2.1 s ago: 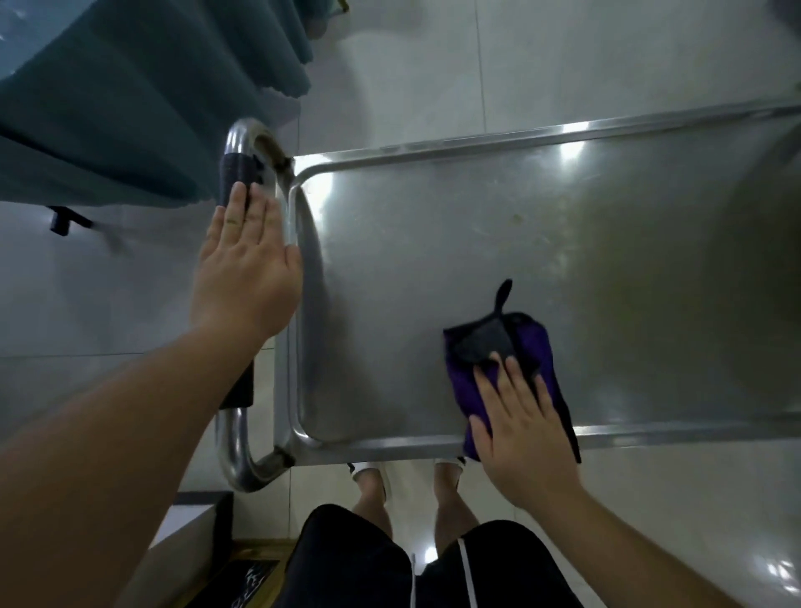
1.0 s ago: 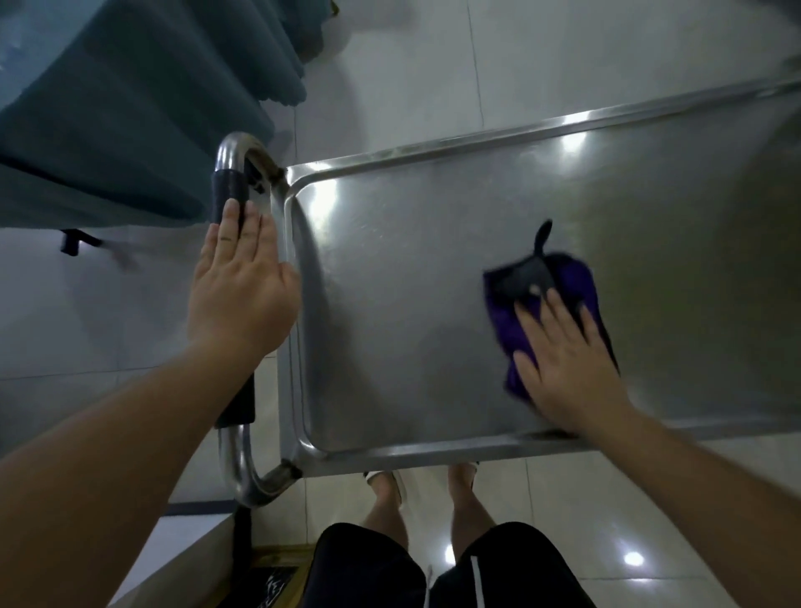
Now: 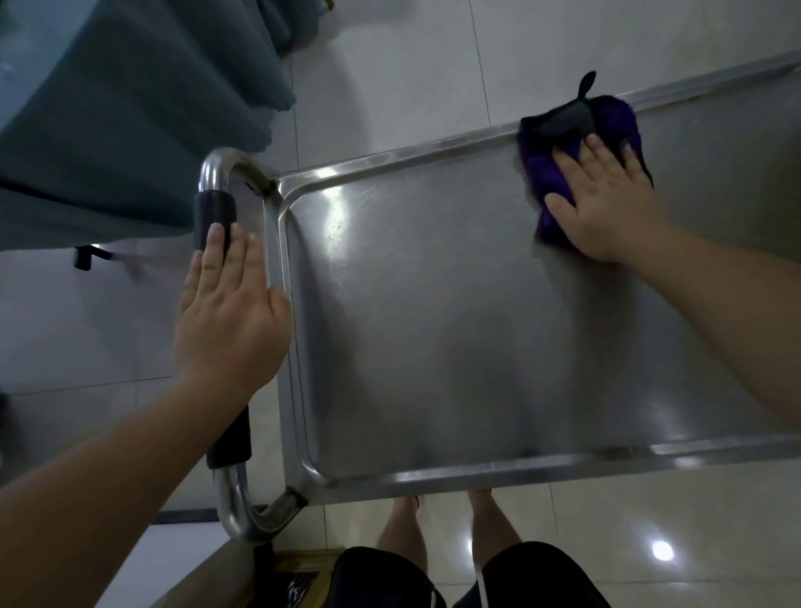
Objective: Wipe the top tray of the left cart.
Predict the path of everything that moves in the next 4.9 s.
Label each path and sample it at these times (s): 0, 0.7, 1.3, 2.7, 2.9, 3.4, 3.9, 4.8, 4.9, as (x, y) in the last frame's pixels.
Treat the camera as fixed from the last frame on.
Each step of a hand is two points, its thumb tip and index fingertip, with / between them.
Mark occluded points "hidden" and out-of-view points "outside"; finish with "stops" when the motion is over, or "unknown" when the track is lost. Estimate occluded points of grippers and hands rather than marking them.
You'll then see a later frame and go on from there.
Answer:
purple and black cleaning cloth: (582, 165) (546, 387) (317, 405) (520, 237) (589, 203) (318, 263) (585, 141) (334, 269) (348, 294)
left hand: (275, 282)/(245, 232) (269, 275)/(240, 228) (268, 276)/(242, 225) (267, 265)/(241, 219) (262, 265)/(239, 217) (266, 268)/(246, 227) (266, 263)/(245, 225) (267, 265)/(249, 215) (270, 265)/(250, 213)
right hand: (551, 192)/(561, 149) (506, 419)/(531, 369) (286, 467)/(278, 420) (493, 263)/(509, 225) (534, 204)/(574, 179) (288, 323)/(276, 280) (530, 142)/(571, 115) (288, 325)/(289, 269) (303, 348)/(303, 299)

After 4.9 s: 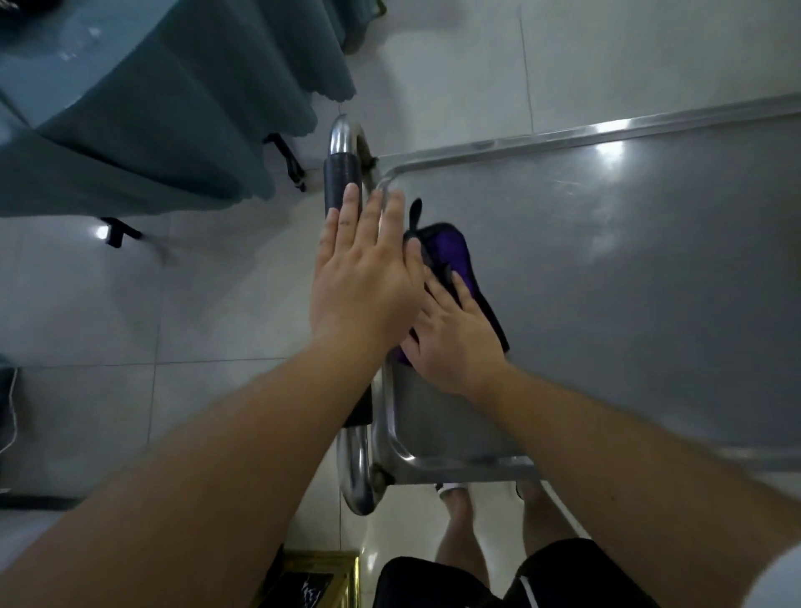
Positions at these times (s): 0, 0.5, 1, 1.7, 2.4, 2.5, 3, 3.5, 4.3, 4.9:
purple and black cleaning cloth: (448, 278) (539, 377) (631, 372) outside outside outside (790, 252) outside outside (632, 151)
left hand: (409, 235)/(389, 184) (427, 270)/(443, 226) (537, 316)/(528, 272) (701, 314)/(660, 276) (648, 298)/(609, 261) (650, 298)/(608, 261) (657, 299)/(610, 264) (658, 299)/(607, 265) (657, 304)/(611, 264) (658, 300)/(605, 265)
right hand: (399, 329)/(398, 280) (509, 421)/(508, 371) (601, 410)/(596, 360) outside outside outside (785, 303)/(753, 259) outside outside (615, 185)/(591, 155)

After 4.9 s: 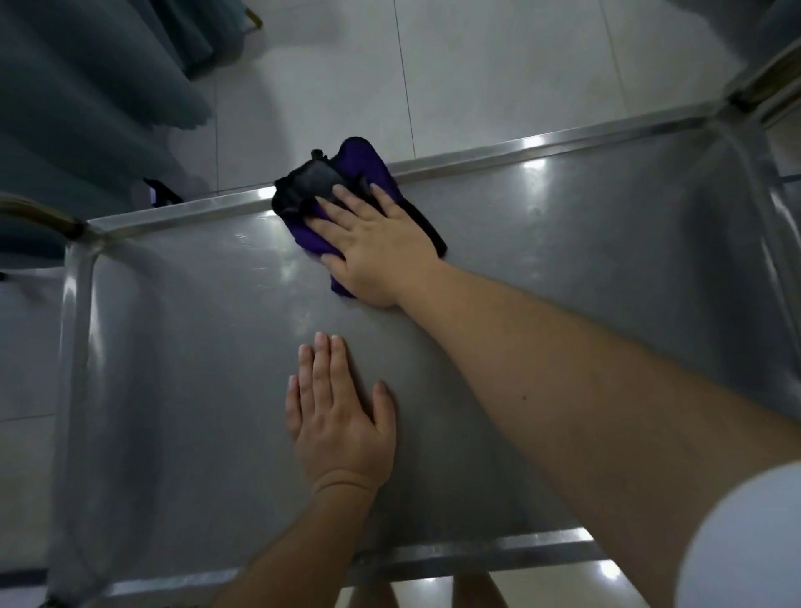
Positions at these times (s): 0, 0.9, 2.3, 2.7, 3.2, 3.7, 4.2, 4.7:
purple and black cleaning cloth: (348, 211) (721, 138) (650, 147) (664, 391) (564, 277) (526, 208) (471, 465) (437, 407)
left hand: (372, 381)/(327, 340) (374, 378)/(333, 333) (377, 375)/(335, 328) (377, 375)/(335, 328) (381, 375)/(335, 328) (382, 373)/(337, 327) (347, 372)/(330, 323) (241, 388)/(222, 338)
right hand: (323, 252)/(311, 215) (700, 168)/(715, 117) (613, 158)/(633, 108) (632, 441)/(632, 382) (535, 317)/(535, 271) (490, 247)/(504, 203) (443, 529)/(450, 461) (403, 431)/(409, 370)

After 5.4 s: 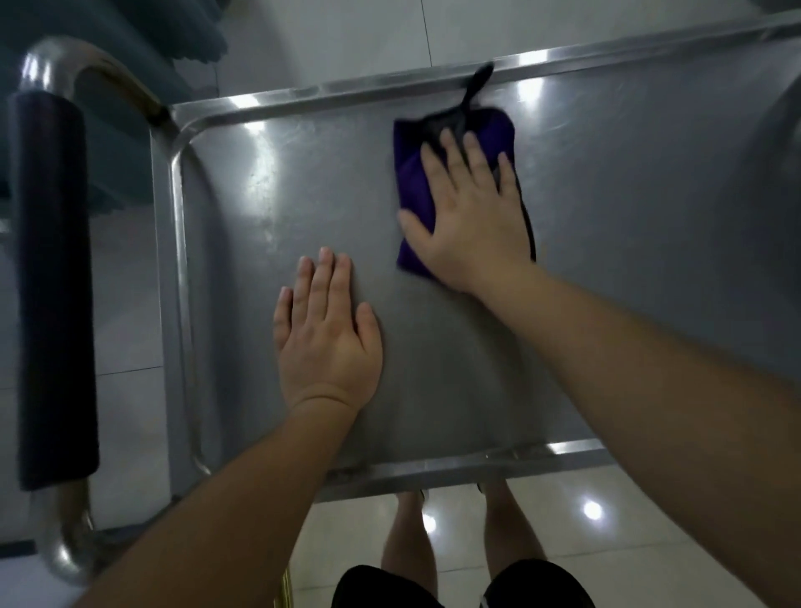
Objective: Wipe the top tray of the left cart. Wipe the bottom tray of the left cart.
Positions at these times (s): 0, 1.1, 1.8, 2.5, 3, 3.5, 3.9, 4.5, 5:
purple and black cleaning cloth: (459, 188) (456, 514) (460, 600) (341, 456) (299, 391) (306, 404) (394, 349) (393, 337) (295, 375)
left hand: (358, 304)/(333, 256) (380, 506)/(371, 446) outside (276, 503)/(257, 477) (272, 456)/(269, 437) (262, 432)/(273, 449) (263, 429)/(267, 447) (265, 431)/(268, 448) (268, 437)/(276, 452)
right hand: (405, 210)/(433, 150) (492, 561)/(445, 515) outside/(463, 588) (336, 468)/(335, 434) (299, 404)/(292, 374) (299, 427)/(290, 395) (362, 353)/(386, 320) (365, 339)/(380, 307) (274, 398)/(259, 377)

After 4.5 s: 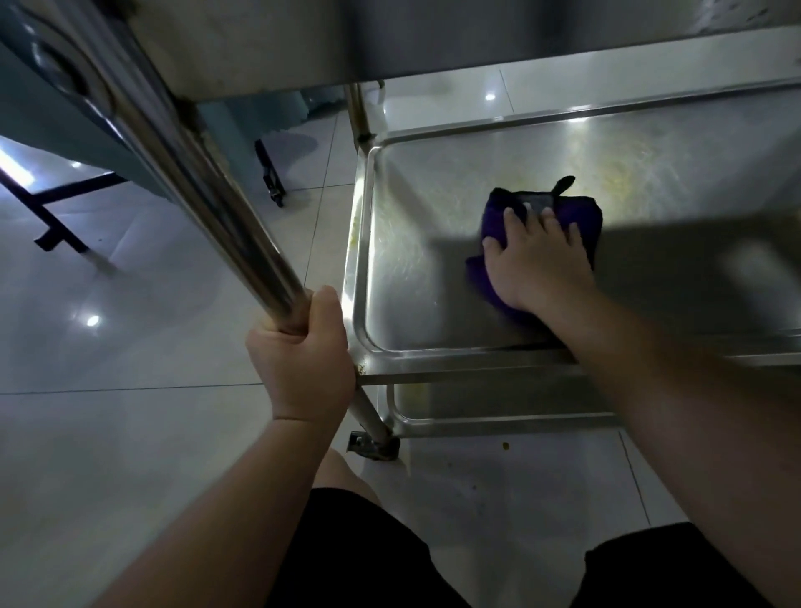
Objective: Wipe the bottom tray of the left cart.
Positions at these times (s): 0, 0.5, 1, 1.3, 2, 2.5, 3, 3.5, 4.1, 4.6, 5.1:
purple and black cleaning cloth: (536, 247) (379, 277) (382, 219) (383, 277) (504, 315) (581, 314) (764, 306) outside outside outside outside
left hand: (325, 293)/(320, 337) (330, 293)/(335, 333) (330, 288)/(330, 328) (329, 287)/(334, 328) (322, 285)/(344, 317) (423, 416)/(394, 415) (649, 348)/(626, 311) outside outside outside outside
right hand: (495, 235)/(515, 207) (341, 301)/(324, 278) (348, 220)/(350, 195) (345, 291)/(334, 259) (489, 380)/(468, 327) (560, 371)/(537, 314) (747, 364)/(712, 312) outside outside outside outside

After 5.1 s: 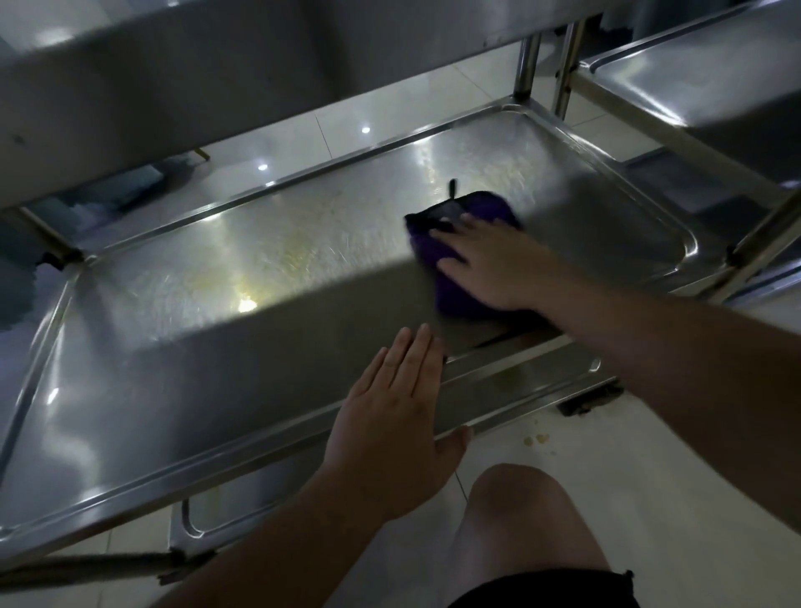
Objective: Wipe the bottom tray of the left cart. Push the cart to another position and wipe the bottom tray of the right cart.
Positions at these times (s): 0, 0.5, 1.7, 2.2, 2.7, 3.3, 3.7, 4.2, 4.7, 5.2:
purple and black cleaning cloth: (469, 251) (434, 266) (373, 299) (204, 354) (225, 336) (209, 422) (198, 587) hidden hidden hidden
left hand: (469, 423)/(436, 335) (477, 424)/(435, 332) (123, 416)/(115, 386) (39, 436)/(17, 405) (35, 439)/(23, 416) (50, 435)/(43, 419) outside/(30, 547) unknown
right hand: (440, 255)/(433, 227) (398, 271)/(397, 240) (330, 302)/(347, 268) (139, 377)/(170, 326) (178, 357)/(194, 313) (229, 492)/(174, 426) outside unknown

